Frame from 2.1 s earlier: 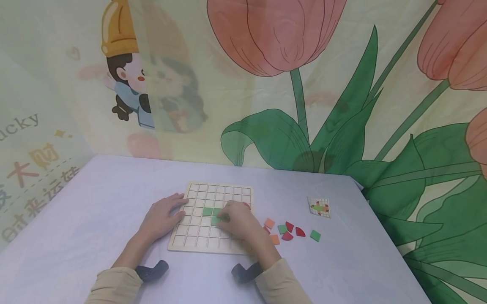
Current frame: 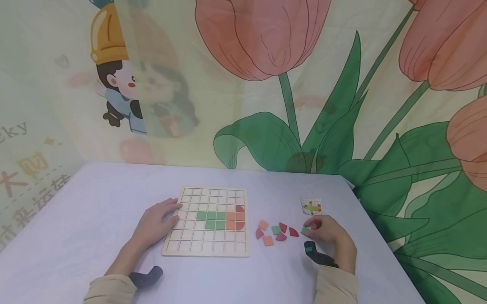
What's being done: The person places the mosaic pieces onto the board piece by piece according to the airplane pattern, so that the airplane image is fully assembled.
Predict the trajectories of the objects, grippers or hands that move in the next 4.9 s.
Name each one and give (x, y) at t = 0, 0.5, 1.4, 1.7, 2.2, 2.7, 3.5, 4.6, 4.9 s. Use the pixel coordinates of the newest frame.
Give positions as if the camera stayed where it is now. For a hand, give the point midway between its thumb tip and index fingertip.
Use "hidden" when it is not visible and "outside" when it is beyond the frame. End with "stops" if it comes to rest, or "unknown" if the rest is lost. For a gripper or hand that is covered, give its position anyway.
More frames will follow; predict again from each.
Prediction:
green square tile: (305, 231) (292, 220) (262, 211) (261, 210) (262, 210) (258, 210) (223, 208) (202, 223) (201, 223)
right hand: (305, 231) (292, 221) (262, 212) (260, 213) (260, 212) (257, 210) (223, 210) (200, 224) (200, 224)

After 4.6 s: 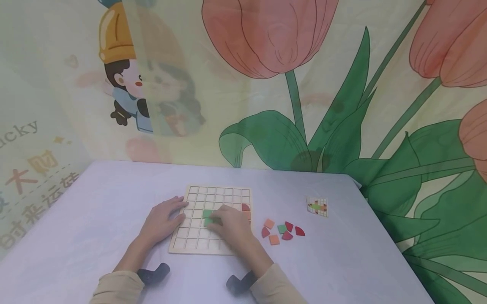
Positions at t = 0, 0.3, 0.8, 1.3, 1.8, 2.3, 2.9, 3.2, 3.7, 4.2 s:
right hand: (206, 223) (206, 222) (205, 223) (205, 223) (206, 222) (206, 222) (207, 221) (225, 211) (272, 221) (281, 226)

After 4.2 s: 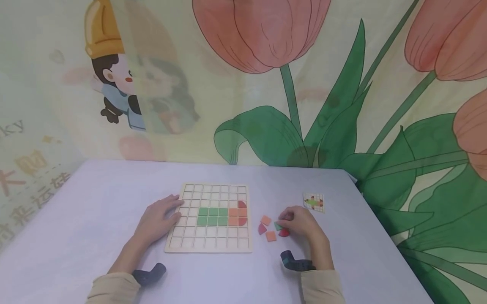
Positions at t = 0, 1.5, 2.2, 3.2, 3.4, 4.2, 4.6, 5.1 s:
green square tile: (279, 225) (272, 213) (266, 207) (217, 209) (206, 211) (193, 221) stops
right hand: (277, 223) (273, 215) (268, 209) (217, 210) (207, 212) (193, 221) stops

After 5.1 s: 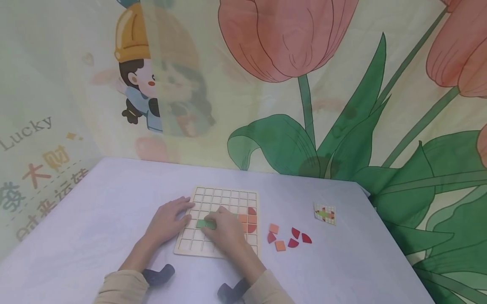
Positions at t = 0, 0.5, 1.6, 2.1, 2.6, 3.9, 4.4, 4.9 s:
red quarter-circle tile: (306, 238) (306, 238) hidden (304, 237) (305, 220) (255, 201) (212, 207) (206, 213)
right hand: (202, 225) (201, 225) (256, 203) (298, 231) (298, 222) (249, 200) (206, 209) (200, 212)

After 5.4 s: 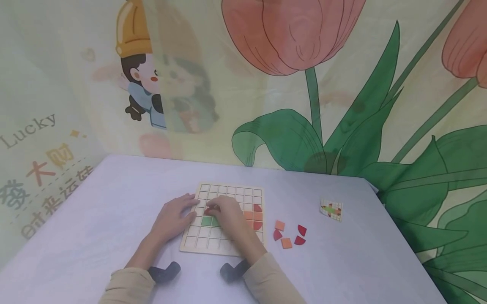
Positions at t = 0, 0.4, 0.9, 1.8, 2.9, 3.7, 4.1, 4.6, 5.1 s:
right hand: (204, 209) (204, 211) (204, 215) (202, 215) (206, 213) (205, 213) (223, 199) (282, 209) (298, 229)

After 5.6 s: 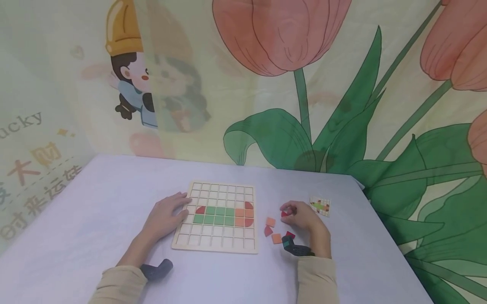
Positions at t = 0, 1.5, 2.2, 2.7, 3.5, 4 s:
red quarter-circle tile: (288, 210) (230, 202) (192, 213) (187, 218) stops
right hand: (280, 216) (228, 202) (191, 212) (188, 214) stops

